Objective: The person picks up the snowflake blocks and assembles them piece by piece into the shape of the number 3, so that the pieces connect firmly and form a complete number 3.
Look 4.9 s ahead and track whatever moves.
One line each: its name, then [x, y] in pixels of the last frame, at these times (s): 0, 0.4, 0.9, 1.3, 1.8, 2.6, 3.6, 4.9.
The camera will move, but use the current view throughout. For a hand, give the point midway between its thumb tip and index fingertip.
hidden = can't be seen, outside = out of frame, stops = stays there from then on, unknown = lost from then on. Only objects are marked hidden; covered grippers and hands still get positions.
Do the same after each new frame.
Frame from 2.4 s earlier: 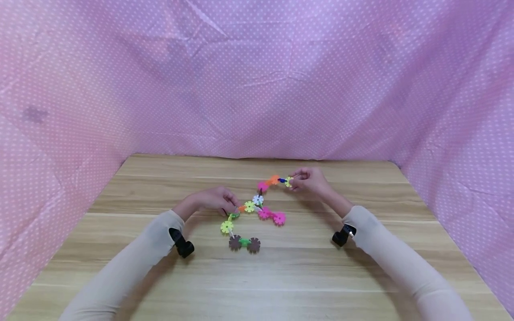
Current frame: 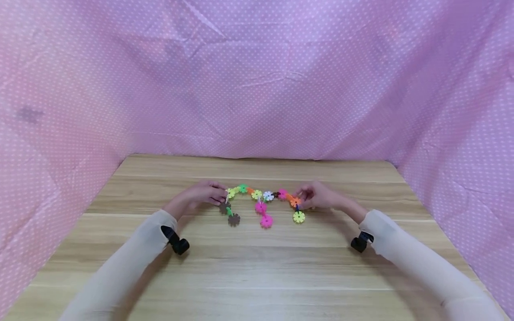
colorful snowflake block number 3: [261, 195] [268, 195] [270, 196] [270, 196] [270, 196] [273, 196] [277, 197] [278, 197]
left hand: [225, 194] [237, 182] [241, 178] [229, 179] [225, 195] [233, 196] [241, 186] [244, 184]
right hand: [296, 205] [300, 215] [298, 223] [297, 206] [293, 206] [293, 211] [292, 218] [286, 222]

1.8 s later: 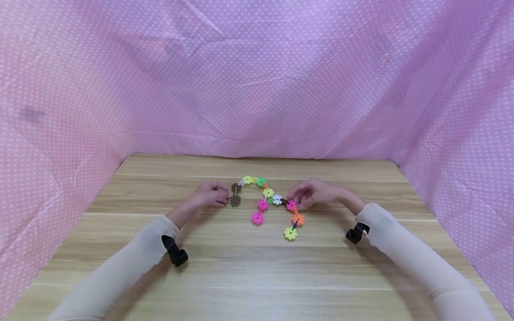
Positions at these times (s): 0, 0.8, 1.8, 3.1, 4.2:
left hand: [226, 194] [233, 195] [241, 185] stops
right hand: [293, 205] [293, 210] [293, 218] [287, 221] [284, 222]

